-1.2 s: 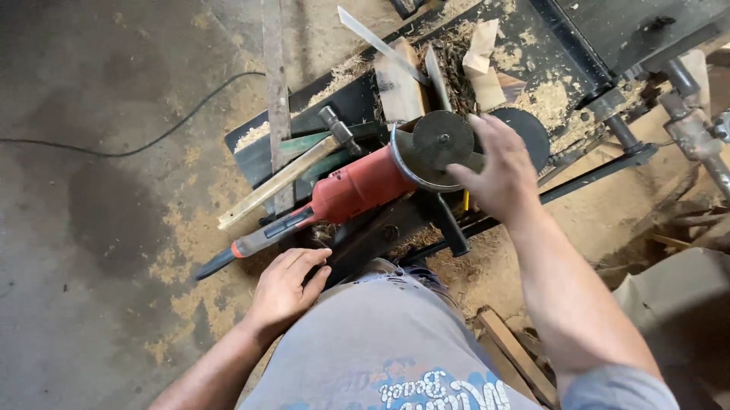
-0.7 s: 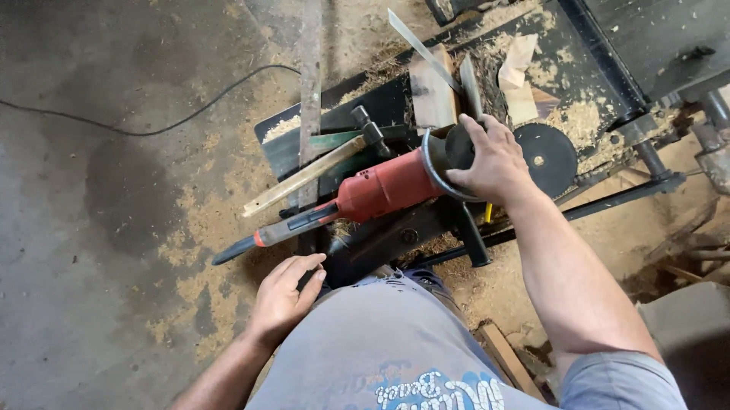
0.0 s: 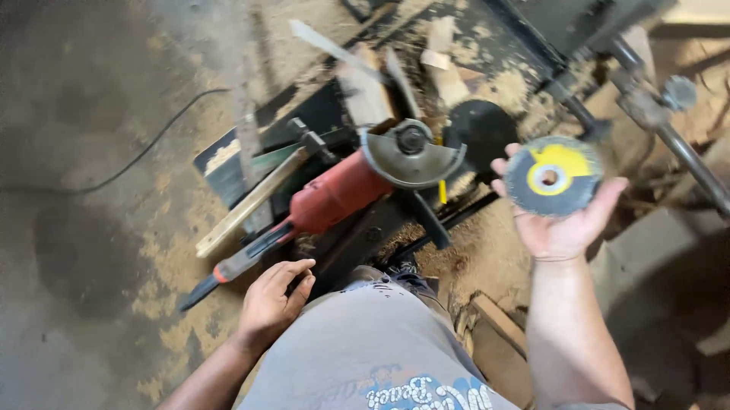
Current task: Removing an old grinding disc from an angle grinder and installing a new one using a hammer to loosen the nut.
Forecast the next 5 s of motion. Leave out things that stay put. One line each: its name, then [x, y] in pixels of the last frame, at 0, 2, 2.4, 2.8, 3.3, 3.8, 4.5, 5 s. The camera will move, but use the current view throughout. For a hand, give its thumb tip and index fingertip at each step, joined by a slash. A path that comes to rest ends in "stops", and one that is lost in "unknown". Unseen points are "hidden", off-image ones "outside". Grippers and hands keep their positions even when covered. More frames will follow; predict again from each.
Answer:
small flap disc with yellow label: [551, 177] hidden hidden [479, 334] [464, 383] outside outside outside
left hand: [311, 279]/[313, 264] [372, 280]/[375, 265] [349, 297]/[352, 283] [354, 297]/[357, 284] [407, 300]/[414, 285] [432, 303]/[436, 290] [477, 336]/[480, 329] [486, 357]/[481, 345]

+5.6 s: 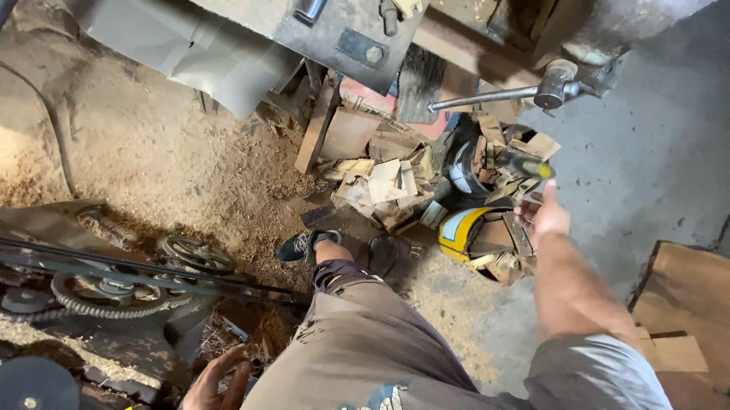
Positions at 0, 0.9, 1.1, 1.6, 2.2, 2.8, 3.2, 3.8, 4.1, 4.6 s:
large black grinding disc: [32, 389] [32, 389] [32, 389] [32, 389] outside outside outside outside outside outside
left hand: [251, 362]/[248, 347] outside outside outside outside outside outside outside outside outside
right hand: [542, 183]/[524, 196] [356, 244]/[364, 234] [279, 254]/[285, 248] [18, 409]/[42, 394] outside outside outside outside outside outside

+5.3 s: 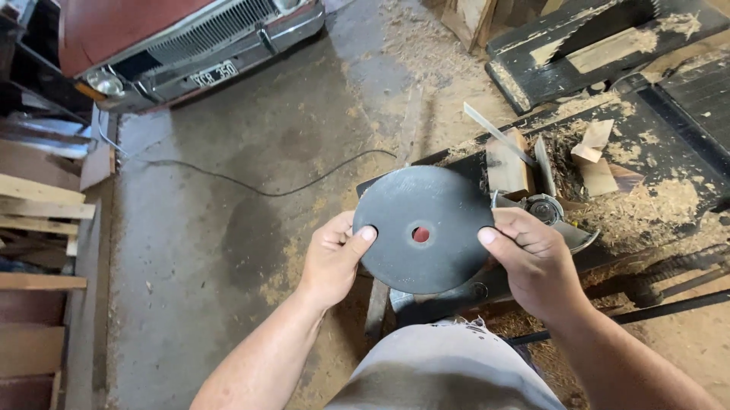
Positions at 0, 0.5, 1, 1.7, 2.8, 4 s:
large black grinding disc: [422, 230] [417, 240] [421, 247] [422, 255] [441, 243] [440, 240]
left hand: [368, 229]/[377, 215] [367, 235]/[375, 231] [387, 233]/[389, 232] [400, 243]/[394, 247] [394, 248]/[400, 251] [384, 237]/[390, 245]
right hand: [492, 233]/[484, 215] [480, 237]/[470, 237] [460, 248]/[454, 261] [460, 242]/[453, 255] [483, 233]/[468, 245] [488, 232]/[478, 247]

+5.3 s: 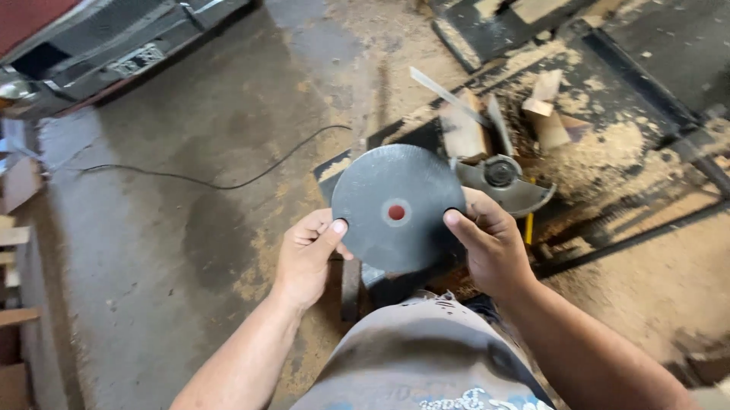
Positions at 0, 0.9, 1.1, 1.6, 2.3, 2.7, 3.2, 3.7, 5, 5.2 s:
large black grinding disc: [398, 208] [509, 163] [504, 168] [505, 169] [506, 172] stops
round metal lock nut: hidden [449, 259] [449, 259] [449, 259] [449, 259] [449, 259] [449, 259] hidden [499, 170] [499, 169]
left hand: [344, 221]/[350, 216] [421, 227]/[420, 210] [408, 244]/[407, 229] [406, 254]/[407, 241] [408, 259]/[411, 250] [400, 268]/[404, 257] [376, 285]/[379, 273] [356, 294]/[362, 283] [372, 284]/[377, 273] [373, 284]/[377, 273]
right hand: [459, 211]/[454, 204] [546, 154]/[555, 134] [540, 160]/[546, 138] [535, 166]/[542, 137] [533, 161]/[538, 132] [497, 185]/[490, 168] [473, 205]/[475, 191] [438, 274]/[441, 260] [499, 179]/[493, 161] [496, 176]/[495, 158]

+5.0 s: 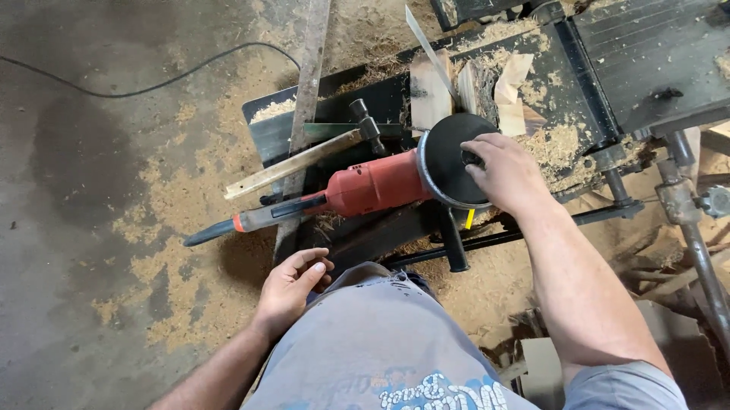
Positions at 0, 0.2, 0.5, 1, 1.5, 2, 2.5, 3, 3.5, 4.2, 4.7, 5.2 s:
left hand: [320, 266]/[325, 253] [321, 266]/[325, 252] [319, 268]/[321, 254] [318, 271]/[322, 256] [319, 270]/[323, 257] [316, 269]/[320, 257] [316, 270]/[320, 256] [316, 270]/[319, 257] [322, 270]/[325, 255] [333, 260]/[336, 244] unknown
right hand: [469, 167]/[466, 145] [468, 163]/[470, 143] [468, 151]/[488, 162] [464, 166]/[476, 146] [473, 167]/[471, 145] [470, 162]/[478, 148] [471, 168]/[476, 146] [470, 153]/[485, 158] [471, 163]/[474, 145] [465, 165]/[477, 145] [463, 155]/[482, 149] [463, 167]/[471, 145]

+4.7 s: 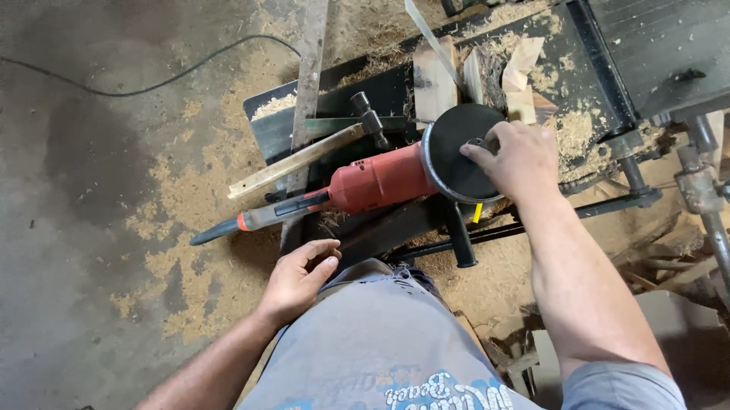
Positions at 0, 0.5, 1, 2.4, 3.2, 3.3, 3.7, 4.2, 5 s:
right hand: [468, 148]/[487, 142] [467, 162]/[476, 138] [465, 154]/[486, 145] [477, 144]/[491, 135] [524, 215]/[517, 208] [523, 219]/[511, 212] [466, 237]/[467, 218] [464, 232]/[462, 228] [464, 241]/[468, 228]

